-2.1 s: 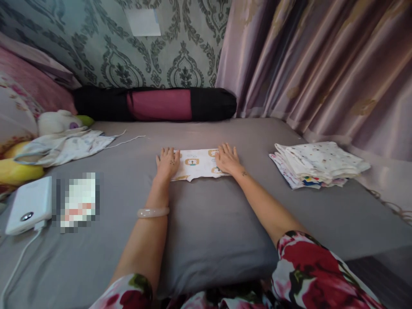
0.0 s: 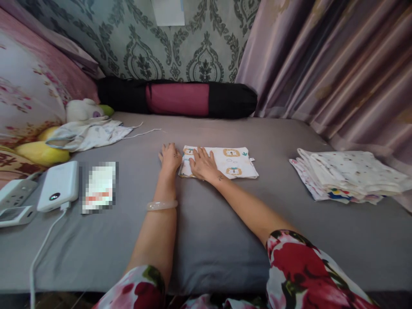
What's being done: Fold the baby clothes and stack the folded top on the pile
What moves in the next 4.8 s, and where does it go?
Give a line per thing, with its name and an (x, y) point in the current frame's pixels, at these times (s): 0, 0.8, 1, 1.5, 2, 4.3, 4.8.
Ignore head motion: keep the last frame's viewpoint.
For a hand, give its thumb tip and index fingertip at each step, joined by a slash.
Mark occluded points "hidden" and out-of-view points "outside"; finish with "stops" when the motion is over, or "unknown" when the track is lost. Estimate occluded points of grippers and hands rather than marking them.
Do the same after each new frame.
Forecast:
folded white lion-print baby top: (219, 163) (219, 163) (219, 163) (219, 163) (219, 163) (217, 164) (239, 154)
left hand: (176, 151)/(176, 143) (173, 149)/(173, 142) (183, 147)/(183, 140) (211, 158)/(209, 151) (216, 159)/(213, 152) (188, 159)/(182, 161) (210, 140)/(203, 143)
right hand: (190, 158)/(194, 149) (181, 156)/(182, 148) (196, 152)/(197, 144) (213, 159)/(212, 150) (222, 158)/(221, 149) (244, 161)/(245, 156) (265, 149)/(264, 151)

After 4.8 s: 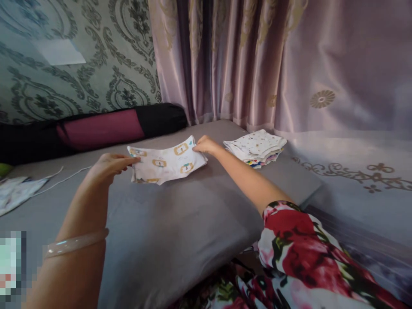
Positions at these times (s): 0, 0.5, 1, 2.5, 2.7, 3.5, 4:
folded white lion-print baby top: (167, 162) (230, 137) (266, 132) (255, 141) (253, 141) (248, 142) (248, 142)
left hand: (140, 160)/(134, 164) (207, 136)/(204, 140) (245, 134)/(243, 138) (246, 155)/(246, 150) (245, 156)/(243, 149) (151, 171)/(146, 168) (152, 170)/(146, 167)
right hand: (194, 150)/(196, 151) (248, 123)/(254, 124) (274, 113)/(278, 117) (270, 134)/(270, 138) (269, 132)/(269, 137) (245, 135)/(248, 131) (237, 138)/(241, 133)

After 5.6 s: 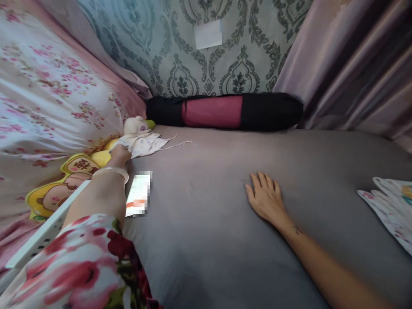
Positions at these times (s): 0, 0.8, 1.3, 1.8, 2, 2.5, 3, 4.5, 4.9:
white baby top with blue trim and ties: hidden (168, 149) (240, 168) (277, 165) (278, 166) (277, 193) (279, 193) (350, 174) (308, 156)
right hand: (248, 186)/(252, 175) (248, 186)/(251, 176) (250, 185)/(242, 176) (254, 172)/(250, 162) (271, 161)/(261, 161) (285, 175)/(287, 172) (296, 167)/(294, 169) (402, 101)/(355, 116) (340, 114)/(323, 125)

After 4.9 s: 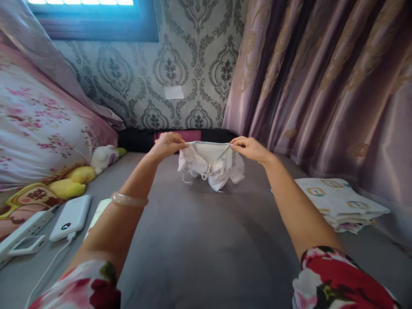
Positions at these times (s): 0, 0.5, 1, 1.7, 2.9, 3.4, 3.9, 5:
white baby top with blue trim and ties: (210, 165) (213, 172) (209, 161) (206, 163) (204, 205) (203, 191) stops
left hand: (191, 145)/(189, 145) (195, 147)/(194, 148) (194, 140)/(192, 142) (186, 135)/(184, 139) (195, 176)/(195, 177) (194, 166)/(192, 167) (197, 175)/(195, 170) (206, 193)/(206, 188)
right hand: (229, 146)/(230, 151) (230, 147)/(230, 151) (228, 141)/(227, 145) (228, 139)/(227, 144) (215, 177)/(215, 177) (214, 167)/(214, 168) (208, 175)/(209, 170) (244, 187)/(244, 187)

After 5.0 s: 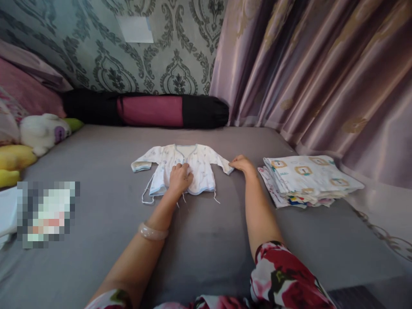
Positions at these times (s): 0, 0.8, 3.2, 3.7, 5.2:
left hand: (189, 173)/(189, 167) (187, 174)/(190, 168) (141, 164)/(139, 167) (130, 161)/(133, 157) (126, 154)/(131, 151)
right hand: (231, 164)/(230, 165) (240, 156)/(239, 149) (180, 152)/(183, 151) (184, 153)/(182, 152) unknown

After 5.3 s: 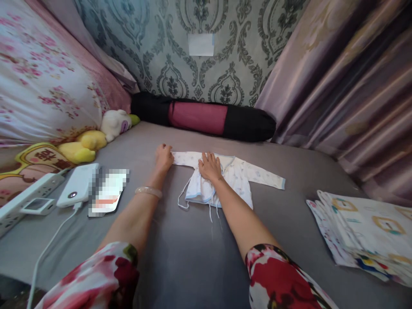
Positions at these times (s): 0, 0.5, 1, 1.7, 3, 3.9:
left hand: (171, 153)/(174, 150) (190, 161)/(188, 154) (184, 165)/(182, 158) (191, 200)/(188, 190) (181, 194)/(185, 183) (206, 194)/(208, 195)
right hand: (200, 160)/(204, 153) (200, 160)/(204, 153) (210, 157)/(213, 148) (250, 217)/(251, 200) (261, 213)/(258, 204) unknown

